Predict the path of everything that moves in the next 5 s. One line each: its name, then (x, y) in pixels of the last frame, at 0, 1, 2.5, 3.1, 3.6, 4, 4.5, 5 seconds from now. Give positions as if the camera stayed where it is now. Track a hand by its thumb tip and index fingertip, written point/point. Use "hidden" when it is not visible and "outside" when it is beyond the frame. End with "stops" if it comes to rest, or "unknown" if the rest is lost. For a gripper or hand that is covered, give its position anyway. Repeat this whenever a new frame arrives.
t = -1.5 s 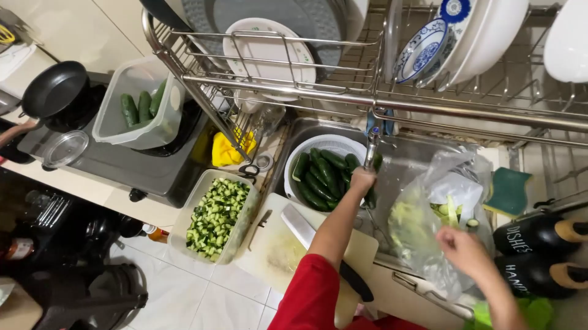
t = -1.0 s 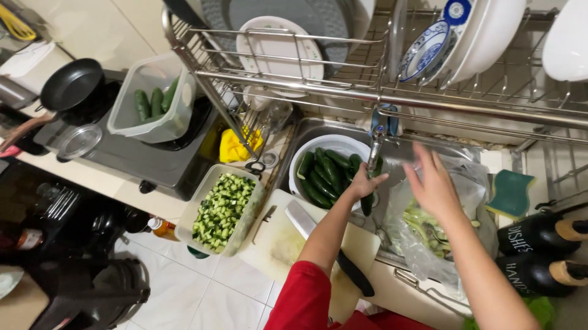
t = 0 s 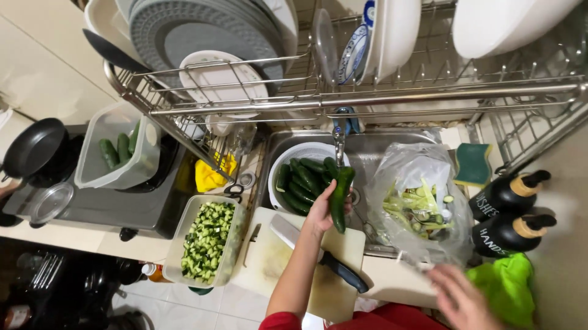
green cucumber: (339, 198) (395, 203) (382, 210) (376, 210) (371, 207) (375, 214) (380, 216) (386, 223)
metal vegetable peeler: (421, 268) (413, 206) (409, 216) (412, 200) (428, 189) (425, 199) (414, 216) (404, 217)
left hand: (336, 181)/(350, 191) (393, 184)/(405, 196) (375, 201)/(383, 194) (366, 198)/(378, 200) (366, 195)/(389, 201) (369, 196)/(394, 203) (375, 206)/(385, 204) (380, 218)/(390, 211)
right hand: (439, 294)/(429, 272) (425, 217)/(424, 222) (414, 223)/(411, 216) (418, 203)/(415, 210) (436, 203)/(431, 207) (435, 214)/(432, 208) (424, 226)/(422, 230) (418, 226)/(415, 227)

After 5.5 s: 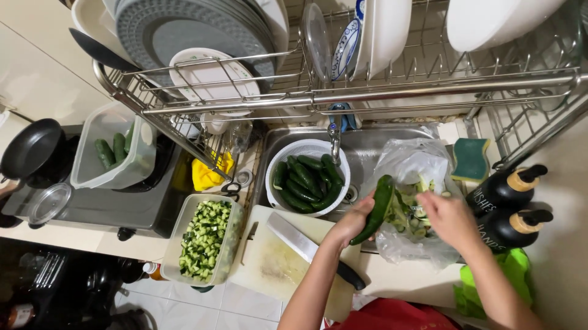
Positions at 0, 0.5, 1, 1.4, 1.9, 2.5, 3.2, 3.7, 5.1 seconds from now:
green cucumber: (377, 211) (374, 210) (311, 212) (272, 232) (259, 270) (256, 273) (265, 267) (265, 269) (253, 276)
metal vegetable peeler: (418, 192) (422, 184) (403, 276) (396, 285) stops
large kitchen knife with black handle: (314, 250) (314, 250) (314, 250) (311, 255) (315, 254) (302, 267) (297, 268) (293, 269) (295, 273)
left hand: (372, 200)/(378, 190) (367, 201)/(374, 191) (308, 201)/(323, 205) (265, 227)/(263, 221) (253, 269)/(252, 268) (251, 265)/(250, 264) (278, 274)/(259, 260) (277, 272)/(265, 266) (239, 262)/(243, 255)
right hand: (419, 201)/(417, 203) (431, 191)/(434, 197) (413, 286)/(409, 275) (331, 290)/(328, 267) (326, 281)/(327, 260) (310, 285)/(313, 276) (305, 286)/(311, 282) (301, 286)/(310, 283) (331, 224)/(323, 215)

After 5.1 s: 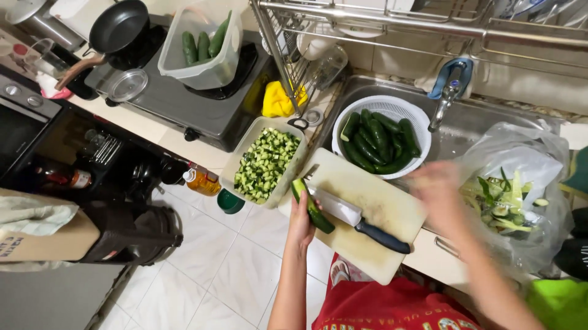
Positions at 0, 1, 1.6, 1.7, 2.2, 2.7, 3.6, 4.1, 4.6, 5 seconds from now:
green cucumber: (311, 207) (317, 189) (321, 185) stops
large kitchen knife with black handle: (355, 218) (358, 202) (355, 202) (356, 203) (350, 200) (346, 194) (350, 205) (346, 205) (353, 212) (356, 212)
left hand: (303, 190)/(305, 186) (323, 195)/(313, 178) (328, 190)/(317, 176) (327, 190)/(317, 176) (328, 189)/(318, 178) (329, 190)/(315, 176) (330, 191)/(318, 178) (325, 193)/(313, 180) (328, 195)/(316, 183) (333, 181)/(321, 165)
right hand: (417, 182)/(410, 170) (370, 226)/(371, 208) (367, 224)/(358, 197) (367, 224)/(358, 197) (363, 221)/(355, 195) (360, 216)/(351, 197) (366, 229)/(358, 215) (365, 228)/(354, 212) (373, 236)/(369, 227) (376, 235)/(371, 227)

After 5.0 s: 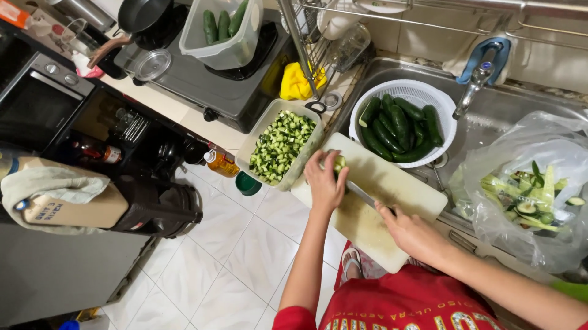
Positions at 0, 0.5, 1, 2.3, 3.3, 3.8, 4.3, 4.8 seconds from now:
green cucumber: (339, 169) (345, 165) (341, 181) (334, 194) (335, 193) (332, 193) (340, 197) (348, 205)
large kitchen knife with black handle: (370, 201) (375, 203) (390, 222) (350, 206) (351, 206) (418, 243) (427, 242) (430, 242)
left hand: (348, 168)/(337, 151) (354, 161)/(349, 158) (342, 154)/(334, 152) (329, 191)/(314, 179) (328, 189)/(311, 178) (321, 196)/(328, 168) (335, 209)/(346, 195) (339, 203)/(342, 186)
right hand: (390, 226)/(385, 217) (399, 226)/(382, 213) (407, 239)/(395, 221) (363, 227)/(352, 200) (370, 232)/(356, 207) (441, 271)/(425, 242) (439, 265)/(430, 239) (443, 263)/(433, 239)

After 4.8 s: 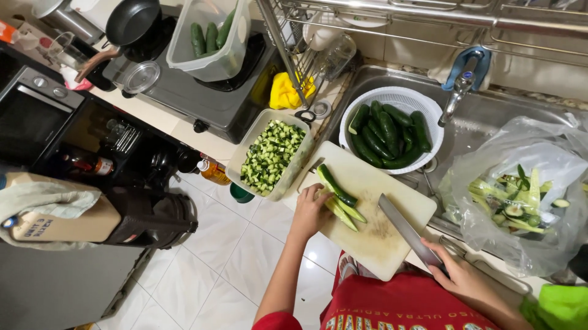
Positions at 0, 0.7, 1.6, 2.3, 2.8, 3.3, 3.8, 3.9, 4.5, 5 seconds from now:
green cucumber: (339, 213) (359, 208) (362, 208) (362, 205) (348, 215) (348, 215) (348, 215) (348, 215) (358, 210) (356, 207)
large kitchen knife with black handle: (421, 248) (418, 237) (408, 240) (405, 242) (441, 239) (516, 247) (548, 254) (556, 251) (508, 239) (453, 227)
pale cucumber spear: (350, 210) (362, 216) (368, 215) (366, 209) (357, 225) (357, 225) (357, 225) (357, 225) (363, 219) (359, 218)
left hand: (331, 211)/(333, 194) (363, 227)/(352, 204) (373, 219)/(368, 202) (370, 214)/(364, 199) (380, 209)/(387, 201) (384, 198)/(382, 195) (428, 187)/(434, 182) (471, 188)/(488, 172) (350, 215)/(347, 207) (357, 206)/(351, 196)
right hand: (433, 268)/(423, 244) (429, 266)/(422, 239) (422, 270)/(413, 243) (419, 282)/(412, 247) (449, 268)/(444, 241) (509, 275)/(531, 246) (540, 277)/(567, 252) (547, 272)/(578, 248) (505, 261)/(525, 233) (459, 256)/(466, 223)

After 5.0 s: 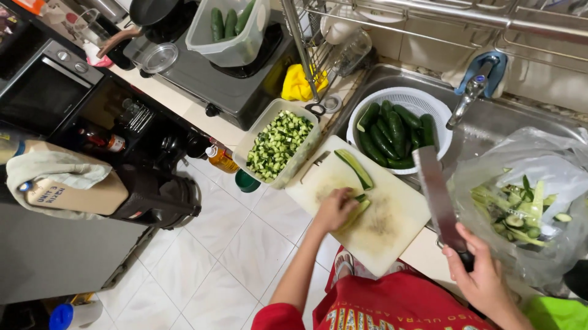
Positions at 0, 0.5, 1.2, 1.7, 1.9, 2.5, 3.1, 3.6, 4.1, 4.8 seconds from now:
green cucumber: (355, 202) (358, 204) (338, 182) (347, 184) (347, 186) (354, 194) (360, 195) (373, 201) (403, 201) (523, 204)
large kitchen knife with black handle: (448, 229) (439, 233) (409, 234) (402, 237) (401, 237) (399, 239) (406, 235) (419, 228) (446, 232) (560, 231)
pale cucumber spear: (356, 212) (353, 217) (348, 222) stops
left hand: (356, 202)/(352, 191) (363, 210)/(357, 199) (336, 158)/(346, 145) (334, 153)/(343, 142) (335, 154)/(343, 144) (342, 162)/(351, 153) (351, 164)/(357, 156) (368, 170)/(377, 162) (370, 170)/(403, 161) (480, 157)/(528, 163)
right hand: (450, 257)/(461, 227) (441, 261)/(450, 229) (421, 256)/(418, 228) (407, 254)/(423, 236) (404, 255)/(420, 235) (402, 257)/(417, 239) (406, 251)/(424, 238) (418, 245)/(437, 232) (446, 250)/(466, 240) (548, 242)/(578, 251)

